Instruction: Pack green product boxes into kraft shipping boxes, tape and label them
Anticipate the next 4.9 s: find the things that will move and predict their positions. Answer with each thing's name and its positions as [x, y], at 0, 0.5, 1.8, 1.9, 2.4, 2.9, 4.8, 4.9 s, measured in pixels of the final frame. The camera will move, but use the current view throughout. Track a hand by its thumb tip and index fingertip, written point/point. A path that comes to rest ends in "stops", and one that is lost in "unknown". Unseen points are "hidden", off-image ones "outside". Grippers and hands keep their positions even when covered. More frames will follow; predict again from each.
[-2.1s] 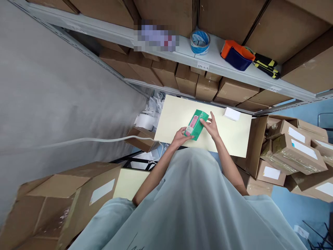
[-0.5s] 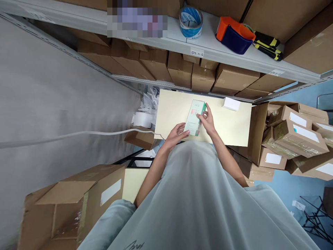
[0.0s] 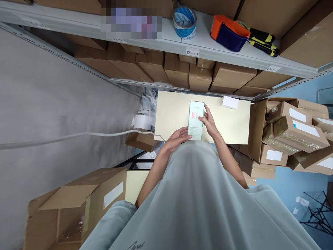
green product box with pink picture: [196, 120] [193, 118] [196, 119] [197, 119] [197, 121] [194, 120] [163, 107] [163, 107]
left hand: [192, 136]/[193, 129] [194, 134]/[186, 125] [195, 137]/[187, 126] [193, 137]/[188, 126] [192, 138]/[193, 129] [193, 138]/[185, 125] [159, 117]/[159, 118] unknown
right hand: [198, 116]/[203, 102] [191, 117]/[204, 104] [193, 119]/[203, 105] [197, 117]/[209, 105] [199, 118]/[205, 104] [196, 115]/[206, 102] [153, 100]/[160, 94] [153, 101]/[161, 94]

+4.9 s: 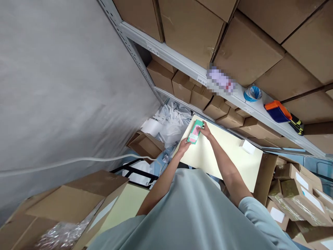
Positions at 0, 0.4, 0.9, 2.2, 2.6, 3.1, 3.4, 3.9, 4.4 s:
right hand: [195, 127]/[200, 122] [199, 138]/[203, 130] [178, 211]/[174, 200] outside outside outside outside outside outside

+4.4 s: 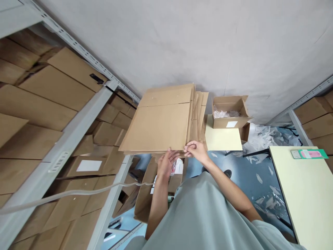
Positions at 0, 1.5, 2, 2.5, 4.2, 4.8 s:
small kraft shipping box: hidden hidden hidden hidden [182, 121] [226, 142]
bunch of large flattened cartons: [160, 119] [161, 120] [154, 113] [151, 112] [150, 109] [159, 121]
left hand: [172, 147]/[172, 151] [171, 149]/[173, 151] [150, 137]/[151, 141] [149, 133]/[152, 135] [145, 121]/[146, 121] [177, 146]/[176, 147]
right hand: [183, 146]/[187, 147] [188, 150]/[189, 151] [192, 144]/[193, 141] [193, 138]/[194, 139] [182, 132]/[185, 135] [261, 148]/[264, 156]

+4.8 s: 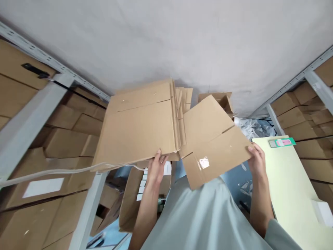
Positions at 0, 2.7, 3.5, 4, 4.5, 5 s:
small kraft shipping box: [213, 142] outside outside outside outside [332, 179]
left hand: [161, 151]/[161, 152] [321, 170]/[325, 167] [325, 177]/[324, 165] [314, 173]/[322, 162] [314, 167]/[310, 163] [315, 167]/[310, 156]

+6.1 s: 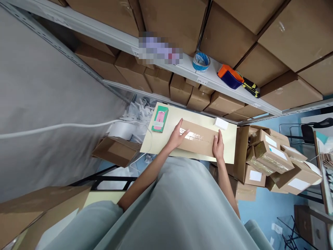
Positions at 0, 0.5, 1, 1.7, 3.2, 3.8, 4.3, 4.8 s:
orange and blue tape dispenser: [231, 76] [231, 76] [231, 76] [228, 76] [219, 138] [214, 153] [212, 147] [210, 140]
left hand: [190, 130]/[185, 119] [189, 130]/[184, 119] [190, 129]/[186, 119] [224, 104]/[225, 104] [210, 134]/[210, 133] [196, 144]/[194, 148] [184, 136]/[183, 139] [171, 130]/[169, 132]
right hand: [217, 135]/[220, 129] [217, 137]/[219, 131] [214, 137]/[217, 130] [229, 78]/[234, 77] [219, 147]/[221, 142] [216, 164]/[217, 158] [215, 155]/[220, 153] [210, 145]/[215, 145]

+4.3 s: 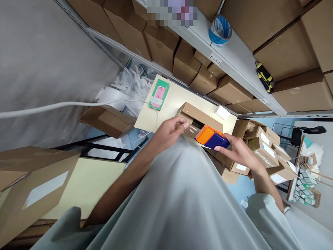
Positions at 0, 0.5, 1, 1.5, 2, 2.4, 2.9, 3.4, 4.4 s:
small kraft shipping box: [199, 125] [199, 125] [199, 125] [194, 125] [196, 126] [200, 128] [202, 128] stops
orange and blue tape dispenser: [212, 138] [210, 130] [205, 127] [204, 126] [205, 127] [209, 129] [219, 130] [245, 145] hidden
left hand: [186, 122]/[184, 125] [171, 112]/[168, 114] [172, 112]/[168, 114] [177, 116]/[174, 110] [189, 136]/[181, 108] [196, 137]/[192, 109] [198, 137]/[193, 109] [198, 139]/[191, 109] [199, 138]/[193, 110]
right hand: [216, 147]/[219, 145] [211, 136]/[214, 136] [205, 131]/[210, 132] [203, 130]/[208, 132] [204, 132]/[210, 132] [206, 134]/[213, 136] [215, 135]/[219, 136] [244, 147]/[245, 151] unknown

